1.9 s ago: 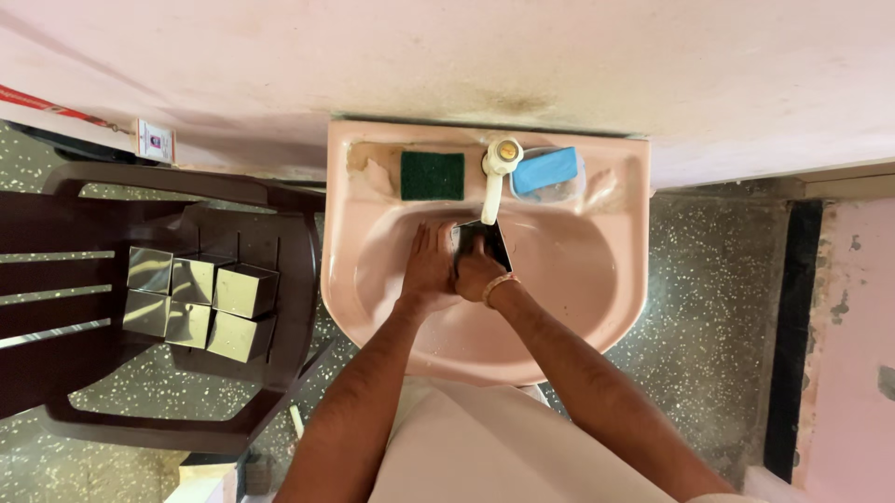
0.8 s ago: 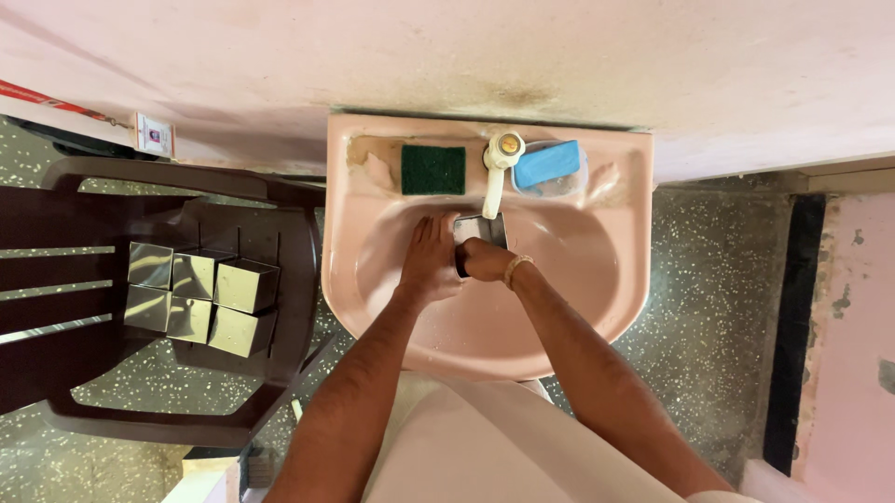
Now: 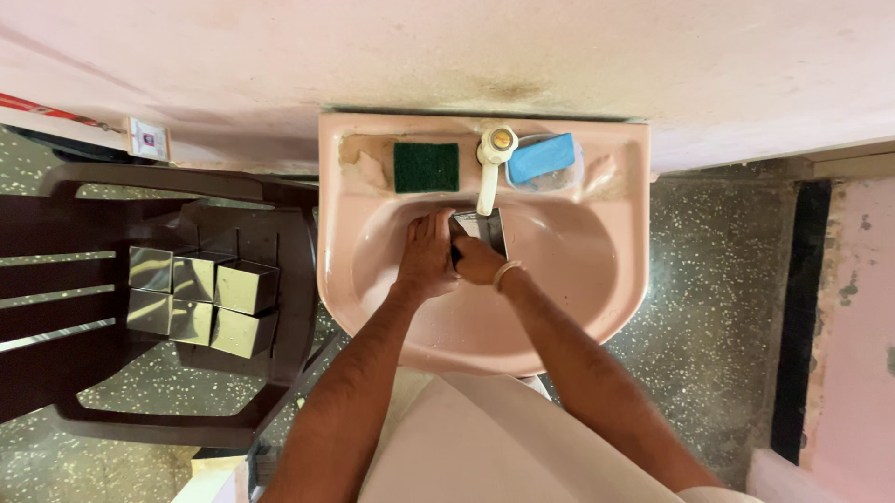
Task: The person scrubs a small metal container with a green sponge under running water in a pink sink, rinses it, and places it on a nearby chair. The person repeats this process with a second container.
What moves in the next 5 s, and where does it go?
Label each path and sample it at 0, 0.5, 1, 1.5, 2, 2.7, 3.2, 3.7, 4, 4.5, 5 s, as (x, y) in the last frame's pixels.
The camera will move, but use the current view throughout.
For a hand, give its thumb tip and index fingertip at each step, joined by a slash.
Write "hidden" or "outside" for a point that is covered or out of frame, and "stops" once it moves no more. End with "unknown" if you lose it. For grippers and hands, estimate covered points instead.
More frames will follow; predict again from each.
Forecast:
right hand: (460, 259)/(454, 253) (464, 266)/(462, 265) (465, 257)/(470, 257) (465, 269)/(463, 262) (460, 254)/(463, 229) (462, 266)/(460, 258) (461, 257)/(480, 215) (469, 250)/(450, 225) (467, 257)/(476, 231) (462, 242)/(460, 233) (472, 253)/(470, 245)

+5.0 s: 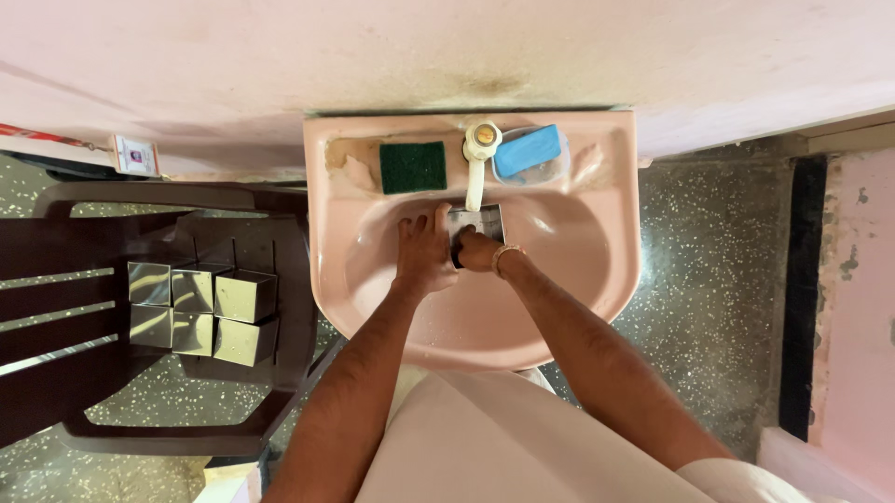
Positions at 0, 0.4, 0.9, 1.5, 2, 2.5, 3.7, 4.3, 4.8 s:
left hand: (450, 266)/(446, 207) (454, 264)/(450, 204) (454, 237)/(445, 209) (451, 232)/(448, 228) (449, 231)/(448, 230) stops
right hand: (472, 249)/(470, 241) (473, 258)/(473, 239) (470, 258)/(480, 235) (467, 257)/(475, 225) (453, 266)/(469, 252) (460, 252)/(456, 232) (463, 254)/(467, 231) (466, 246)/(463, 228) (479, 263)/(480, 262)

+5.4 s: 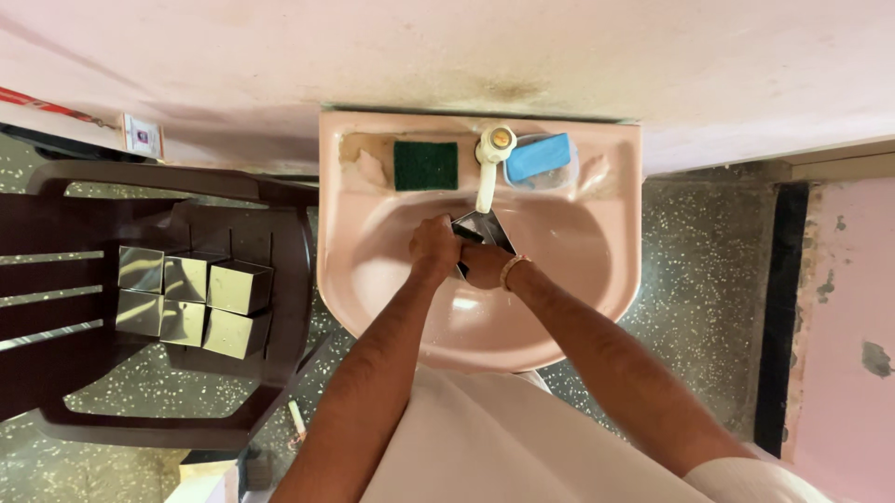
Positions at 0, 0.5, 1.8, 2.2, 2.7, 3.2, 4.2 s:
square steel container: (481, 242) (481, 242) (478, 244) (483, 240) (479, 244) (475, 244) (469, 272)
left hand: (452, 235)/(452, 233) (449, 231)/(451, 232) (446, 232)/(447, 230) (448, 225)/(447, 228) (450, 231)/(446, 227) (446, 226)/(444, 224) (439, 249)/(433, 258)
right hand: (474, 267)/(465, 264) (475, 266)/(472, 260) (463, 270)/(465, 271) (458, 263)/(466, 261) (466, 265)/(466, 265) (460, 263)/(461, 264) (481, 296)/(472, 289)

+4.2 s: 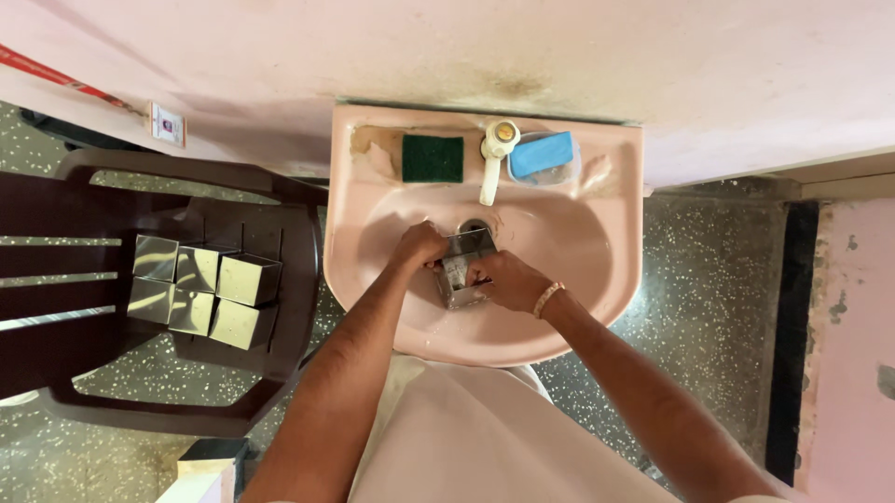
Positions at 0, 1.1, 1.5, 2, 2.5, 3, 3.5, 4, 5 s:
square steel container: (467, 268) (486, 259) (480, 263) (467, 242) (474, 242) (465, 243) (472, 240) stops
small worn green scrub pad: hidden (539, 236) (508, 241) (501, 226) (485, 223) (469, 219) (489, 237) (510, 255) hidden
left hand: (439, 246)/(434, 255) (473, 248)/(460, 258) (441, 237)/(467, 266) (455, 262)/(433, 223) (459, 262)/(447, 212) (461, 266)/(448, 217) (459, 262)/(445, 214) (469, 279)/(459, 217) (478, 272)/(457, 222)
right hand: (477, 289)/(470, 282) (538, 230)/(534, 219) (514, 249)/(502, 223) (497, 247)/(495, 214) (467, 265)/(459, 236) (471, 238)/(464, 214) (469, 260)/(451, 235) (498, 255)/(497, 239) (476, 263)/(459, 234)

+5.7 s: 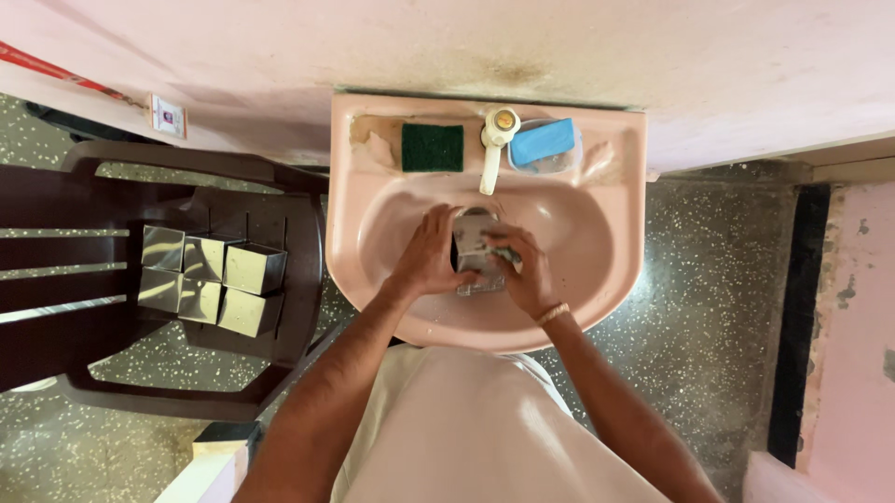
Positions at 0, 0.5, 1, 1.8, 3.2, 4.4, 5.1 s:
square steel container: (477, 251) (473, 240) (468, 236) (471, 244) (470, 232) stops
small worn green scrub pad: (508, 256) hidden hidden (501, 223) (439, 233) (479, 238) (479, 235)
left hand: (474, 280)/(460, 207) (466, 272)/(454, 210) (457, 260)/(452, 202) (489, 279)/(462, 206) (450, 253)/(455, 219) (454, 237)/(450, 230) (451, 226)/(451, 225)
right hand: (492, 258)/(489, 243) (457, 244)/(467, 202) (447, 250)/(461, 204) (490, 237)/(489, 213) (429, 256)/(440, 206) (478, 256)/(477, 231) (481, 253)/(477, 232)

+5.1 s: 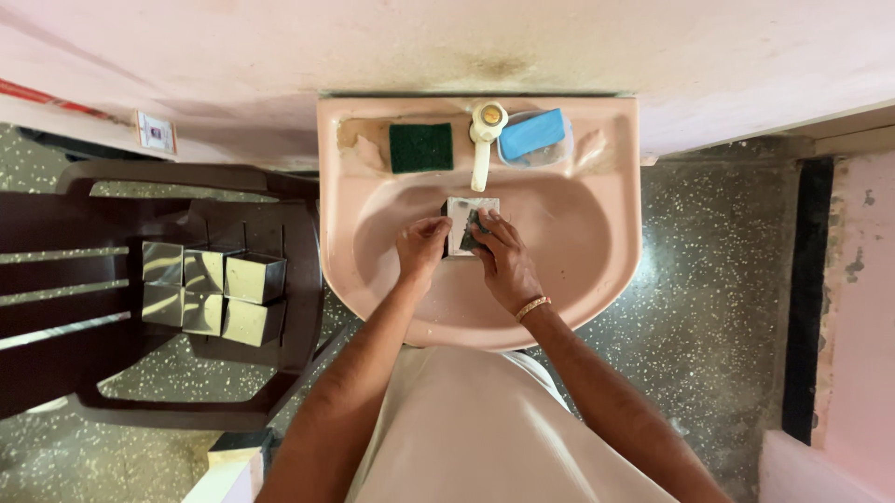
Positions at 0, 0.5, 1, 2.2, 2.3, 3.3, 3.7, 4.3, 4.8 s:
small worn green scrub pad: (474, 231) (475, 231) (475, 234) (464, 218) (457, 234) (506, 239) (499, 233) (488, 224) hidden
left hand: (447, 223)/(447, 222) (448, 218)/(446, 221) (452, 233)/(447, 235) (445, 204)/(455, 210) (446, 207)/(456, 209) (449, 207)/(453, 213) (413, 204)/(427, 218) (423, 200)/(437, 220) (453, 209)/(455, 227)
right hand: (478, 249)/(473, 228) (479, 248)/(472, 228) (481, 250)/(474, 232) (465, 233)/(456, 224) (461, 230)/(452, 221) (514, 246)/(508, 234) (469, 257)/(468, 226) (488, 219)/(483, 212) (499, 227)/(491, 218)

